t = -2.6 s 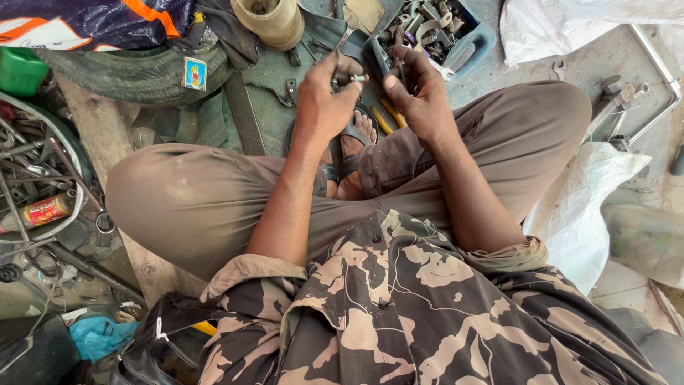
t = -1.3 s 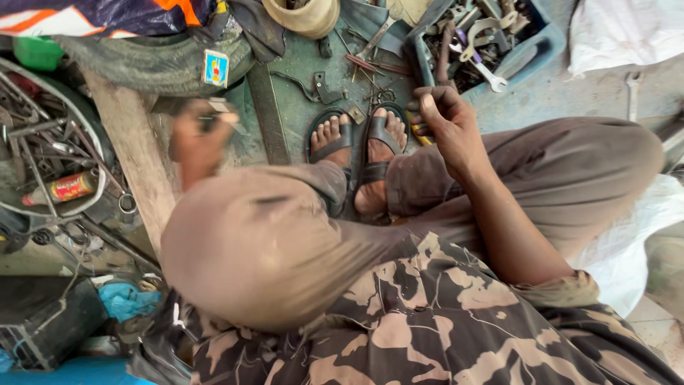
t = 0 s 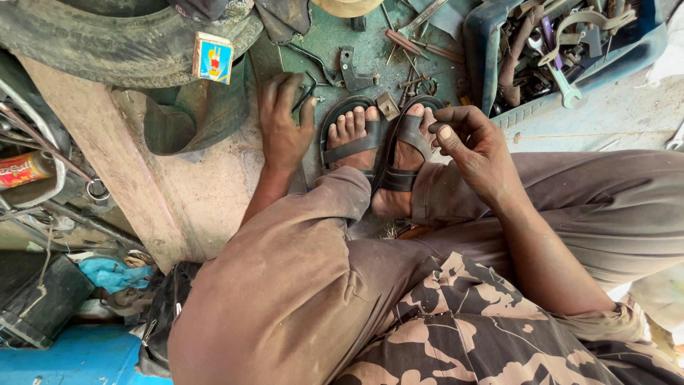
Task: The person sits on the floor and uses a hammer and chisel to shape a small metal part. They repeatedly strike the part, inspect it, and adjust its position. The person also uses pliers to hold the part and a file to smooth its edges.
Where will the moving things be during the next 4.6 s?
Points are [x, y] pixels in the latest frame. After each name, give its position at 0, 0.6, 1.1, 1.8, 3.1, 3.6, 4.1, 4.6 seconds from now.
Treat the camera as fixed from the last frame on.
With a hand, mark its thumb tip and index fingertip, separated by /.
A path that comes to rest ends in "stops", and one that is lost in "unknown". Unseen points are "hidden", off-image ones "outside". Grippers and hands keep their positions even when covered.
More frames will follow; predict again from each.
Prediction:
black metal brake lever with bracket: [336, 75] [355, 74] [287, 116] hidden [549, 360] [634, 373] outside outside
left hand: [312, 98]/[299, 74] [347, 99]/[339, 79] [363, 126]/[345, 87] [626, 268]/[658, 233] [624, 352]/[635, 337] outside outside outside
right hand: [441, 129]/[437, 118] [434, 134]/[434, 123] [463, 169]/[475, 147] outside outside outside/[642, 349] outside outside

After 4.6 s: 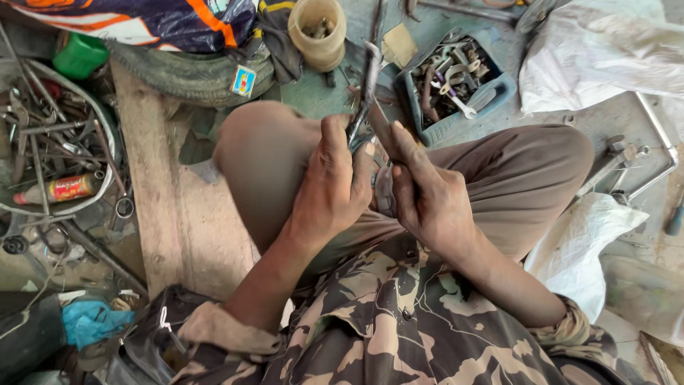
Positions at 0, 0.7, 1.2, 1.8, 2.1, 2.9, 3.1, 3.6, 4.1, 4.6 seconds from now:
black metal brake lever with bracket: [366, 105] [340, 92] [344, 89] [356, 88] [367, 87] [386, 102] [369, 98] [344, 85] [361, 75] [371, 80]
rusty flat file: [384, 130] [390, 120] [369, 96] [380, 115] [384, 136] [374, 104] [395, 141] [367, 102] [376, 113] [364, 98]
left hand: [368, 144]/[353, 114] [355, 118]/[343, 104] [360, 119]/[343, 95] [364, 121]/[346, 97] [362, 120]/[349, 98] [373, 133]/[365, 115] [372, 129]/[359, 111] [352, 107]/[347, 111] [360, 104]/[356, 104] [368, 110]/[356, 115]
right hand: [398, 168]/[400, 122] [403, 157]/[411, 113] [381, 129]/[384, 84] [399, 155]/[399, 116] [403, 171]/[401, 130] [394, 145]/[390, 103] [412, 173]/[410, 129] [385, 143]/[382, 98] [393, 158]/[393, 108] [390, 141]/[386, 99]

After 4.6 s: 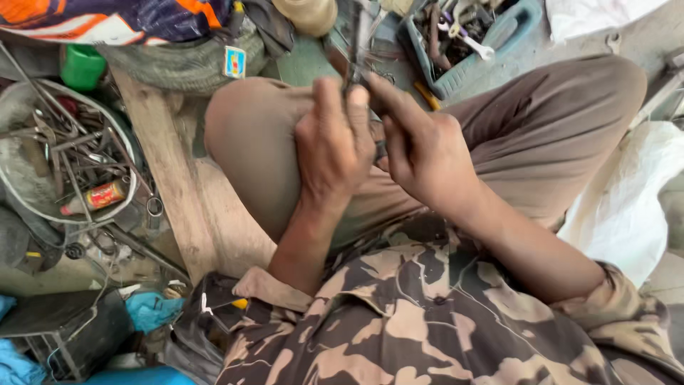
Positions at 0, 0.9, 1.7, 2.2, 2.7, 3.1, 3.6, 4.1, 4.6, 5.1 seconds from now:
black metal brake lever with bracket: [357, 56] [350, 60] [376, 67] [420, 93] [410, 80] [386, 66] [379, 66] [371, 57] [359, 68] [351, 64]
rusty flat file: [353, 77] [384, 125] [360, 71] [399, 86] [396, 76] [441, 65] [404, 120] [405, 89] [399, 91] [390, 101]
left hand: [359, 91]/[347, 99] [353, 86]/[345, 95] [378, 97]/[363, 100] [401, 121]/[383, 111] [392, 114]/[377, 98] [381, 103]/[363, 93] [377, 99]/[360, 90] [371, 91]/[357, 90] [372, 104]/[365, 100] [364, 98]/[356, 91]
right hand: [389, 122]/[377, 75] [415, 166]/[401, 111] [395, 123]/[381, 71] [414, 158]/[418, 99] [422, 142]/[430, 92] [459, 122]/[467, 77] [427, 161]/[425, 121] [429, 137]/[433, 93] [423, 142]/[427, 99] [419, 156]/[420, 111]

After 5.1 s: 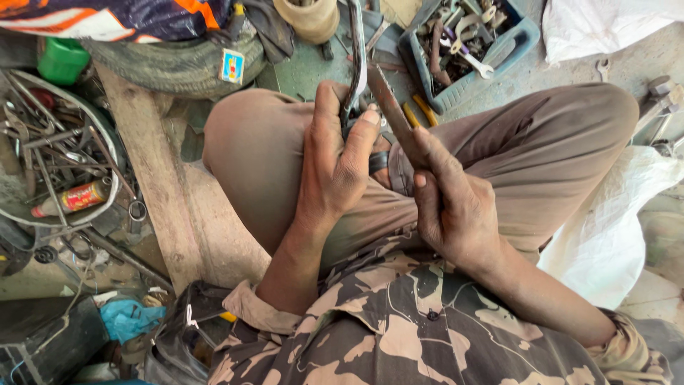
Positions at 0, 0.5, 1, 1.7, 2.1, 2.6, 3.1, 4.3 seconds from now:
black metal brake lever with bracket: [357, 77] [352, 74] [354, 73] [343, 69] [344, 64] [351, 78] [375, 84] [368, 94]
rusty flat file: [395, 115] [395, 132] [403, 135] [394, 131] [391, 125] [383, 93] [388, 79] [402, 133]
left hand: [369, 113]/[361, 104] [363, 100]/[356, 105] [363, 98]/[356, 106] [354, 89]/[351, 97] [354, 92]/[348, 97] [359, 98]/[353, 101] [380, 107]/[367, 101] [378, 113]/[360, 106]
right hand: [422, 172]/[426, 128] [422, 185]/[423, 141] [430, 191]/[431, 149] [415, 179]/[418, 137] [409, 166]/[413, 126] [401, 153]/[410, 107] [407, 142]/[411, 95] [411, 163]/[415, 112]

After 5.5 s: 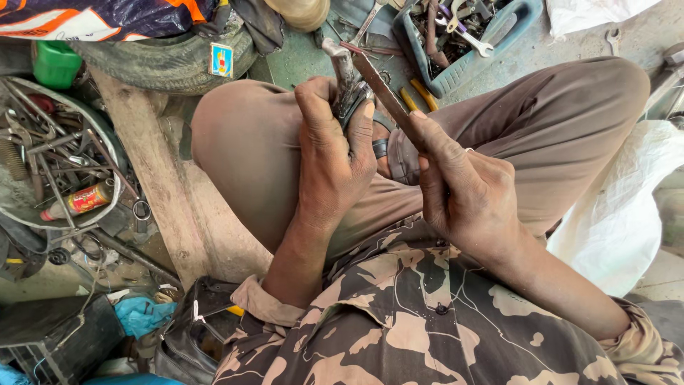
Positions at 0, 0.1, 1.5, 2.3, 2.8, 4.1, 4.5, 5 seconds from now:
black metal brake lever with bracket: [348, 88] [352, 88] [373, 111] [413, 76] [418, 75] [380, 101] [378, 90] [386, 84]
rusty flat file: [387, 98] [387, 103] [400, 107] [403, 45] [408, 45] [381, 52] [376, 50] [388, 62]
left hand: [369, 102]/[344, 93] [369, 103]/[347, 93] [387, 111]/[347, 75] [412, 111]/[397, 90] [412, 102]/[396, 81] [386, 123]/[370, 94] [387, 115]/[368, 90] [384, 110]/[372, 86]
right hand: [426, 155]/[423, 113] [424, 155]/[418, 112] [425, 159]/[426, 93] [418, 125]/[429, 67] [419, 111]/[430, 54] [404, 127]/[410, 68] [413, 133]/[416, 77] [412, 120]/[412, 72]

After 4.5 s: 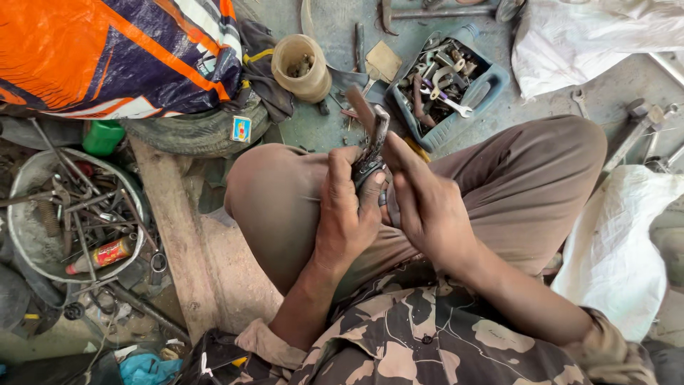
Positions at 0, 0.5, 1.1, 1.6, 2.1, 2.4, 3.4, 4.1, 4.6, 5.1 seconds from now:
black metal brake lever with bracket: [373, 152] [379, 148] [381, 144] [375, 142] [370, 149] [371, 154] [370, 139] [376, 136] [380, 135] [374, 136]
rusty flat file: [370, 122] [380, 130] [373, 118] [392, 157] [438, 108] [439, 95] [392, 164] [392, 174] [365, 120] [398, 179]
right hand: [405, 185]/[404, 141] [404, 175]/[400, 137] [404, 181]/[404, 145] [410, 181]/[406, 145] [442, 164]/[436, 135] [404, 176]/[402, 156] [421, 203]/[419, 168] [417, 210]/[411, 175] [398, 180]/[394, 144] [416, 209]/[416, 177]

